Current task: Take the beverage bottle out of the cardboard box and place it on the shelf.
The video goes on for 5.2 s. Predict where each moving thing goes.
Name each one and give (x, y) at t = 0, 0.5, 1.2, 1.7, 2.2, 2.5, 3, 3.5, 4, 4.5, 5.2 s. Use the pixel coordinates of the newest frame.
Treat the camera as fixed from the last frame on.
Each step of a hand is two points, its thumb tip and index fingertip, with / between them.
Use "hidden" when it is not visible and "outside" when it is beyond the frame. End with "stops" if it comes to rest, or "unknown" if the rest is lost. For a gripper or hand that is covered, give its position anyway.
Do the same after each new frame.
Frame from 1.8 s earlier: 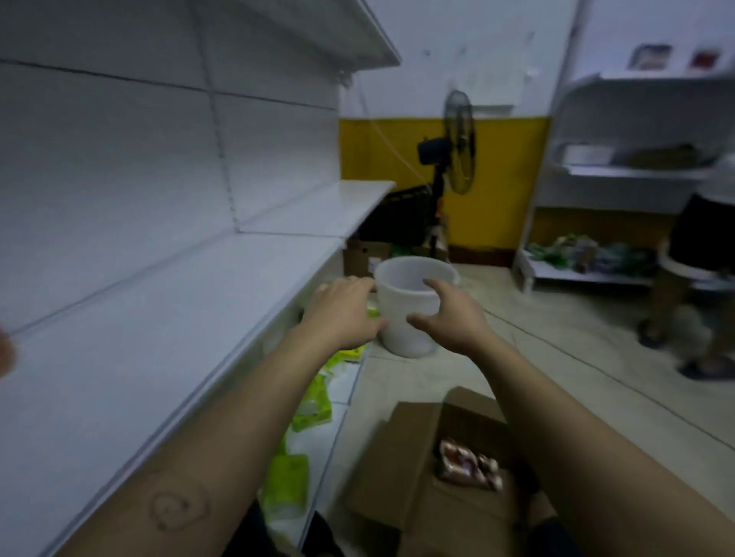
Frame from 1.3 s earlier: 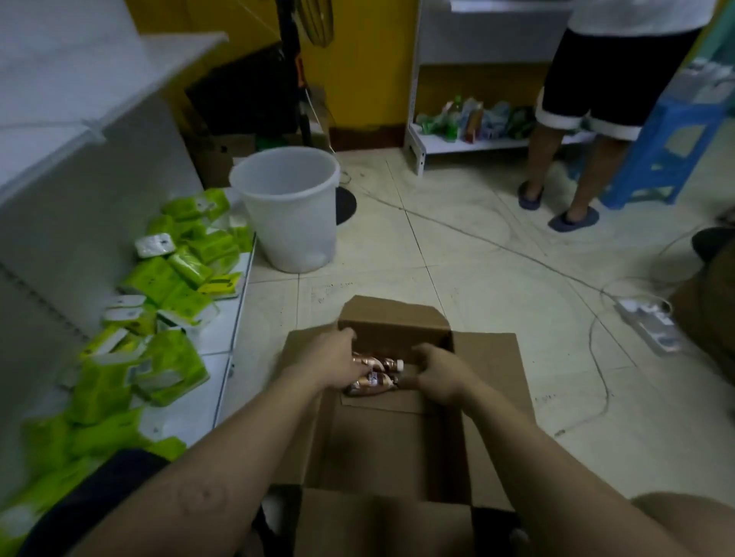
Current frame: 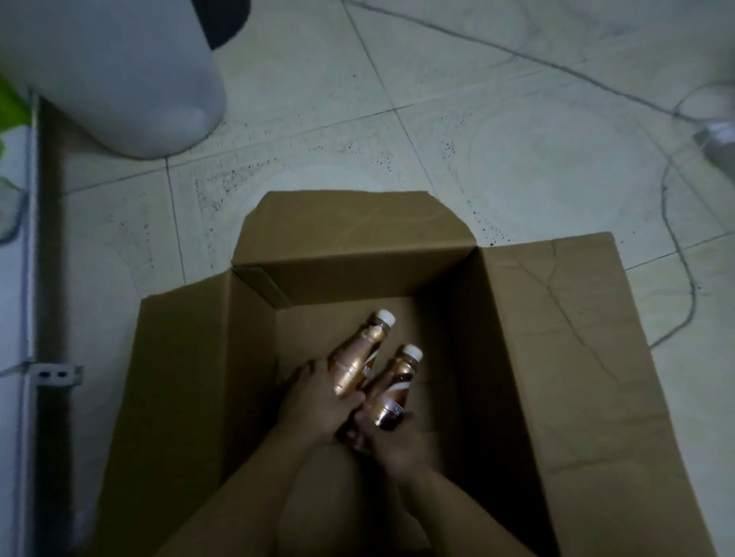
brown Nescafe bottle: (355, 358) (349, 386) hidden hidden hidden hidden hidden hidden hidden hidden hidden
brown Nescafe bottle: (393, 393) (416, 399) hidden hidden hidden hidden hidden hidden hidden hidden hidden
left hand: (364, 396)/(329, 369) (363, 412)/(349, 408) unknown
right hand: (349, 413)/(361, 416) (382, 422)/(416, 407) unknown

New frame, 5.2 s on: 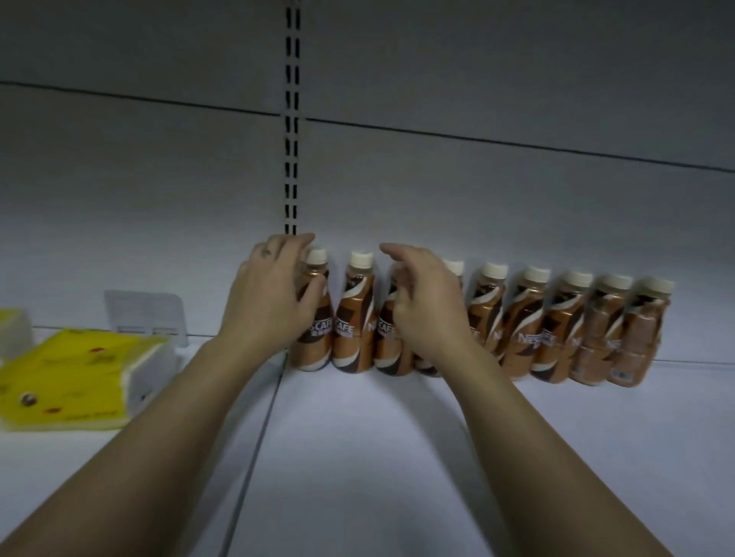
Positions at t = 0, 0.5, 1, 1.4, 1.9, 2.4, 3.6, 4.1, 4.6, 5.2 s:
brown Nescafe bottle: (314, 316) (313, 310) (310, 311) (308, 309) (309, 310) (309, 311) (326, 298) stops
brown Nescafe bottle: (355, 316) (350, 319) (351, 317) (349, 315) (351, 317) (362, 291) stops
left hand: (320, 275)/(308, 233) (333, 321)/(307, 272) (328, 319)/(309, 268) (327, 319)/(311, 268) (326, 318)/(310, 267) (331, 319)/(308, 258) (425, 277)/(418, 253) (423, 287)/(414, 254) (420, 287)/(410, 257) (504, 259)/(513, 219)
right hand: (402, 280)/(384, 239) (336, 260)/(362, 247) (355, 262)/(360, 240) (350, 261)/(357, 244) (352, 254)/(356, 246) (382, 235)/(392, 200) (437, 286)/(453, 253) (433, 294)/(452, 263) (441, 294)/(454, 263) (542, 271)/(558, 258)

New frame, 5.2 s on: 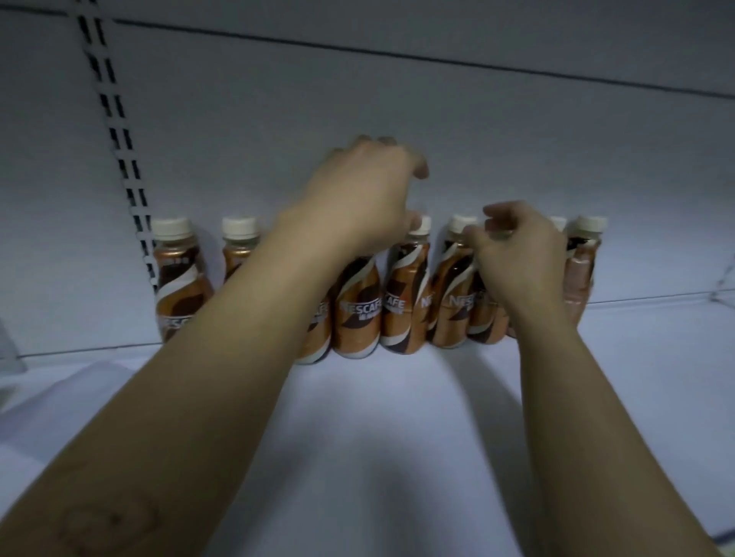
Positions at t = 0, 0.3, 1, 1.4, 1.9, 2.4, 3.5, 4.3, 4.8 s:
brown Nescafe bottle: (480, 300) (480, 300) (480, 300) (480, 300) (480, 300) (480, 300) (554, 282) (540, 279) (538, 281)
brown Nescafe bottle: (404, 293) (408, 294) (407, 298) (406, 296) (406, 296) (406, 295) (415, 306) stops
brown Nescafe bottle: (455, 287) (456, 288) (450, 289) (448, 287) (451, 288) (450, 287) (451, 303) stops
brown Nescafe bottle: (490, 308) (490, 308) (490, 308) (490, 308) (490, 308) (490, 308) (505, 288) (498, 291) (497, 290)
left hand: (421, 209)/(428, 157) (425, 229)/(441, 202) (447, 228)/(406, 215) (437, 229)/(422, 202) (437, 223)/(404, 211) (436, 226)/(406, 214) (514, 236)/(532, 211) (549, 232)/(514, 210) (529, 226)/(518, 203)
right hand: (469, 220)/(486, 203) (436, 241)/(467, 237) (450, 253)/(469, 226) (444, 247)/(469, 230) (441, 242)/(467, 232) (450, 241)/(468, 233) (538, 238)/(550, 236) (534, 261)/(540, 231) (542, 258)/(550, 226)

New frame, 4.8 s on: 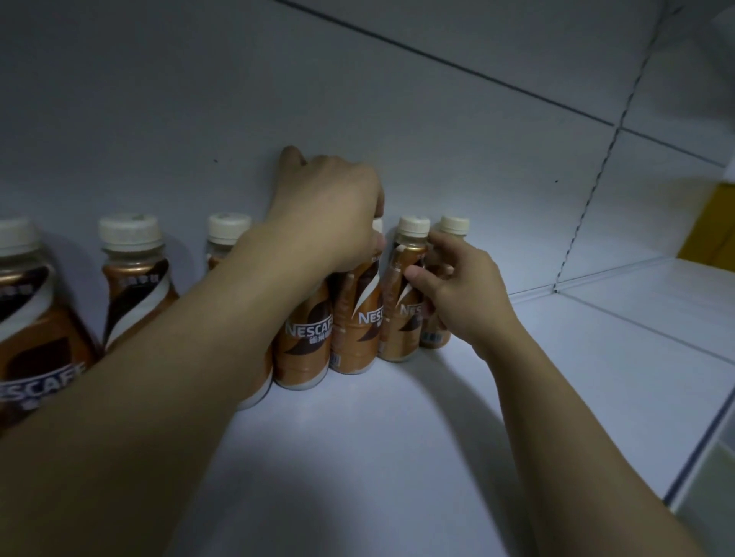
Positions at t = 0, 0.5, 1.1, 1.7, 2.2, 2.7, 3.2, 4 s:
brown Nescafe bottle: (403, 296) (403, 296) (404, 295) (406, 297) (405, 312) stops
left hand: (390, 228)/(379, 202) (385, 224)/(384, 200) (392, 245)/(373, 210) (389, 252)/(383, 210) (449, 238)/(437, 188) (470, 231)/(473, 209) (455, 241)/(461, 214) (436, 254)/(450, 215)
right hand: (409, 266)/(416, 229) (404, 266)/(417, 242) (405, 266)/(423, 227) (408, 256)/(425, 226) (458, 246)/(464, 237) (428, 277)/(445, 257) (448, 281)/(444, 262) (436, 277)/(452, 256)

